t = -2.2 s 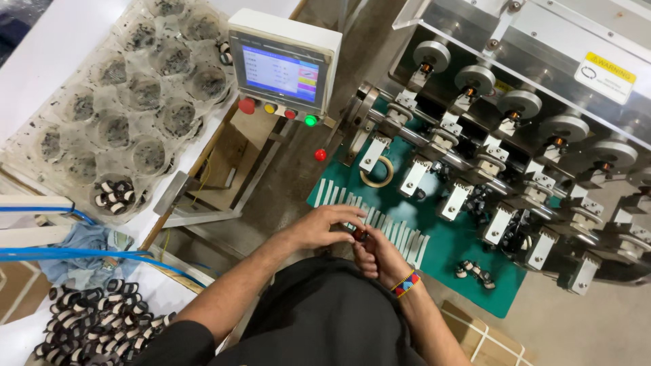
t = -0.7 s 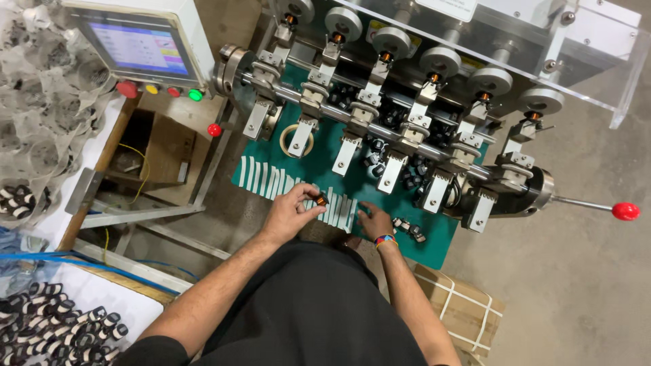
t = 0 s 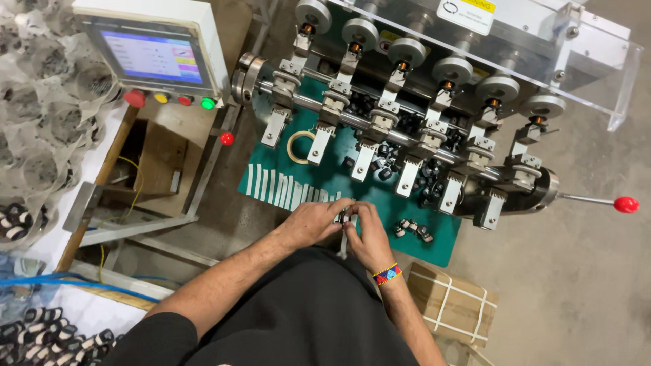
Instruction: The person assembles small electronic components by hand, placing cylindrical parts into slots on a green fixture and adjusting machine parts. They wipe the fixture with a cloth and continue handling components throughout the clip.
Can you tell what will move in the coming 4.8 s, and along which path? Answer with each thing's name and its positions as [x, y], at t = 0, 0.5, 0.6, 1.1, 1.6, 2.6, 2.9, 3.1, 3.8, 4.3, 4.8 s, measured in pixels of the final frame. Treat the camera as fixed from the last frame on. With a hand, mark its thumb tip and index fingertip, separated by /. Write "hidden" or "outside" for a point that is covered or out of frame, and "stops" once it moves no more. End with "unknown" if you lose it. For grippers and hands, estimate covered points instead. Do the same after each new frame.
copper-wound black bobbin: [343, 217] [313, 212] [319, 219] [316, 232] [328, 230] [371, 239] [374, 246] [381, 236] [400, 206] stops
white tape strip: [344, 240] [322, 225] [322, 222] [312, 229] [335, 224] hidden hidden hidden hidden hidden hidden
left hand: [341, 228]/[349, 203] [314, 221]/[322, 209] [312, 221]/[321, 215] [308, 225]/[318, 226] [321, 239]/[336, 223] [382, 249]/[378, 236] [384, 257]/[379, 247] [375, 231]/[365, 234] [397, 212]/[387, 212] [311, 218]/[309, 216] [195, 157]/[187, 150]
right hand: [347, 223]/[350, 209] [327, 242]/[325, 242] [330, 235]/[328, 231] [318, 229]/[317, 222] [334, 233]/[340, 215] [391, 247]/[392, 241] [397, 256]/[398, 249] [403, 259]/[407, 254] [402, 253]/[408, 248] [334, 243]/[341, 229] [341, 255]/[350, 251]

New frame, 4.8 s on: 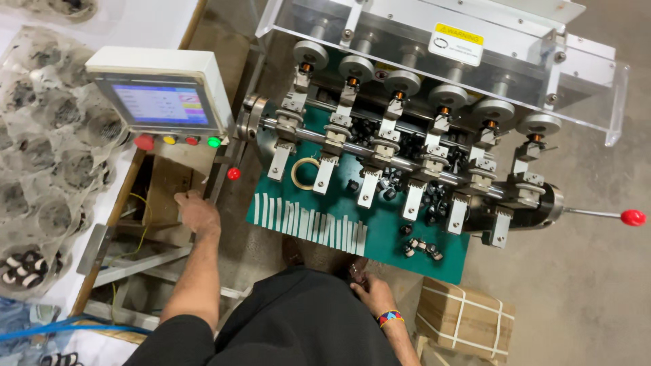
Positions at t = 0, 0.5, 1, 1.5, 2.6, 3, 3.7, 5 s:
handful of black bobbins: hidden hidden hidden hidden [372, 185] [373, 243] [354, 258] [393, 261]
empty black bobbin: hidden hidden hidden hidden hidden hidden [385, 251] [453, 258]
left hand: [204, 196]/[196, 190] [315, 191]/[313, 188] [412, 202]/[408, 172] [412, 202]/[405, 175] [388, 178]/[380, 168] [375, 219]/[389, 231] [364, 239]/[369, 247] [405, 259]/[406, 250]
right hand: [352, 284]/[360, 279] [375, 295]/[380, 293] [404, 309]/[408, 307] [421, 313]/[424, 312] [419, 311]/[420, 310] [397, 266]/[400, 258] [387, 251]/[384, 244] [454, 259]/[448, 255]

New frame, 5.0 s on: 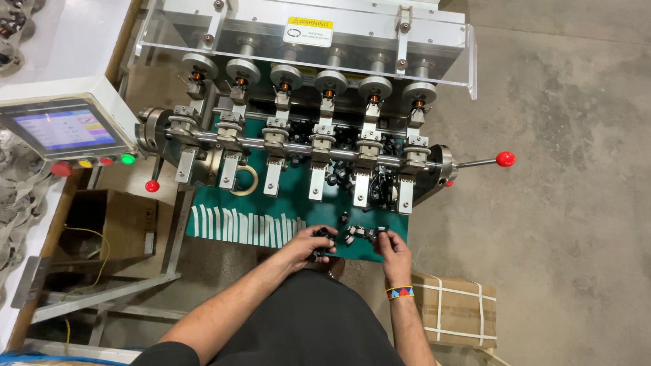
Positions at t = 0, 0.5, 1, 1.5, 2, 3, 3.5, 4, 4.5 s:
handful of black bobbins: [322, 244] [321, 244] [331, 250] [316, 249] [304, 239] [304, 236] [301, 238] [294, 240] [285, 238]
empty black bobbin: [381, 232] [399, 221] stops
left hand: [332, 239]/[336, 232] [333, 238]/[332, 233] [341, 239]/[343, 236] [327, 238]/[326, 238] [314, 226]/[315, 228] [315, 222]/[317, 223] [311, 225]/[313, 226] [303, 226]/[306, 226] [297, 230]/[298, 225]
right hand: [382, 233]/[378, 231] [402, 221]/[394, 222] [398, 217]/[390, 221] [432, 130]/[438, 127] [423, 131]/[428, 128] [423, 133]/[428, 130] [427, 138]/[428, 133] [424, 130]/[427, 129] [405, 135]/[415, 137]

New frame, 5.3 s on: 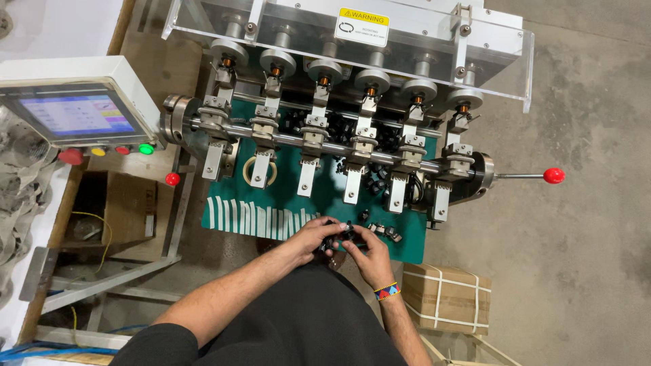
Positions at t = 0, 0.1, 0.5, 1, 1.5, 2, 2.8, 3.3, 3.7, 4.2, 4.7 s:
handful of black bobbins: [330, 242] [331, 244] [323, 243] [328, 244] [333, 239] [324, 230] [296, 239] [302, 228] [284, 227] [268, 231] [261, 222]
empty black bobbin: [349, 231] [351, 235] [389, 220] stops
empty black bobbin: hidden hidden hidden hidden hidden [343, 227] [349, 207] stops
empty black bobbin: hidden hidden hidden hidden hidden hidden hidden [314, 226] [301, 221] [306, 202] [303, 202]
left hand: [343, 226]/[342, 227] [345, 228]/[345, 231] [335, 232]/[335, 228] [342, 239]/[342, 233] [343, 245]/[342, 233] [340, 237]/[342, 221] [299, 220]/[310, 225] [313, 232]/[312, 219] [298, 229]/[297, 217] [279, 223]/[278, 214] [267, 210]/[271, 210]
right hand: [347, 244]/[353, 230] [350, 242]/[352, 233] [385, 226]/[384, 219] [380, 222]/[388, 221] [385, 221]/[387, 218] [348, 235]/[346, 226] [348, 212]/[348, 210] [330, 225]/[316, 230] [313, 227]/[313, 220] [315, 204]/[312, 204] [297, 216]/[299, 207]

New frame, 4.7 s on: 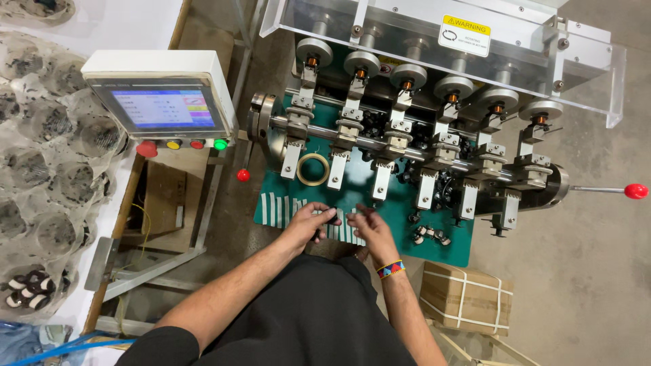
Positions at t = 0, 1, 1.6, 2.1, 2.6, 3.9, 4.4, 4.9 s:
handful of black bobbins: [323, 221] [297, 218] hidden hidden hidden hidden hidden hidden
empty black bobbin: [337, 221] [331, 193] stops
empty black bobbin: hidden hidden [287, 198] [285, 182] stops
bunch of taped coils: [431, 235] [431, 235] [431, 235] [431, 235] [431, 235] [430, 234] [427, 228] [424, 219]
left hand: [332, 210]/[330, 209] [307, 223]/[309, 214] [290, 207]/[286, 190] [278, 204]/[279, 206] [288, 229]/[282, 226] [310, 261]/[300, 261] [317, 276]/[307, 277] [320, 279]/[311, 283]
right hand: [358, 216]/[357, 207] [336, 197]/[332, 196] [299, 206]/[295, 203] [296, 189]/[293, 187] [294, 189]/[290, 188] [435, 232]/[440, 226] [420, 217]/[425, 214] [413, 226]/[410, 220]

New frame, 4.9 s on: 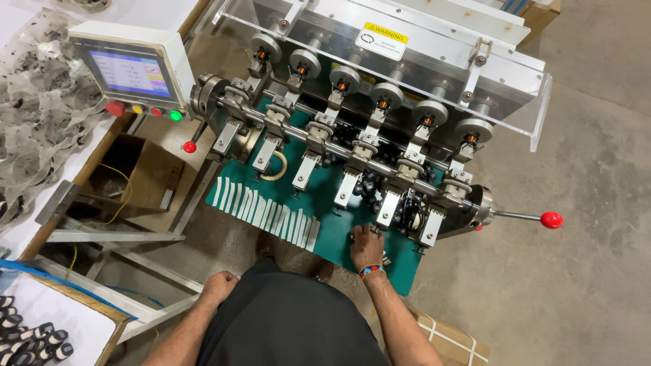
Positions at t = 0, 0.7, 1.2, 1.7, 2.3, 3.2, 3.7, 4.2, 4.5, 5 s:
bunch of taped coils: [364, 233] [374, 250] [364, 249] [357, 235] [354, 238] [356, 237] [358, 237] [295, 220] [254, 209] [176, 188]
left hand: [248, 270]/[241, 273] [249, 268]/[242, 271] [249, 271]/[241, 274] [245, 274]/[237, 276] [242, 273]/[235, 276] [240, 273]/[232, 275] [231, 283]/[225, 286] [218, 293]/[212, 293] [205, 292]/[201, 299] [157, 249]/[157, 252]
right hand: [357, 240]/[354, 232] [342, 252]/[346, 242] [360, 253]/[380, 237] [340, 243]/[344, 229] [343, 244]/[349, 224] [344, 238]/[350, 223] [341, 232]/[347, 217] [328, 230]/[335, 219] [308, 227]/[316, 219] [187, 193]/[193, 183]

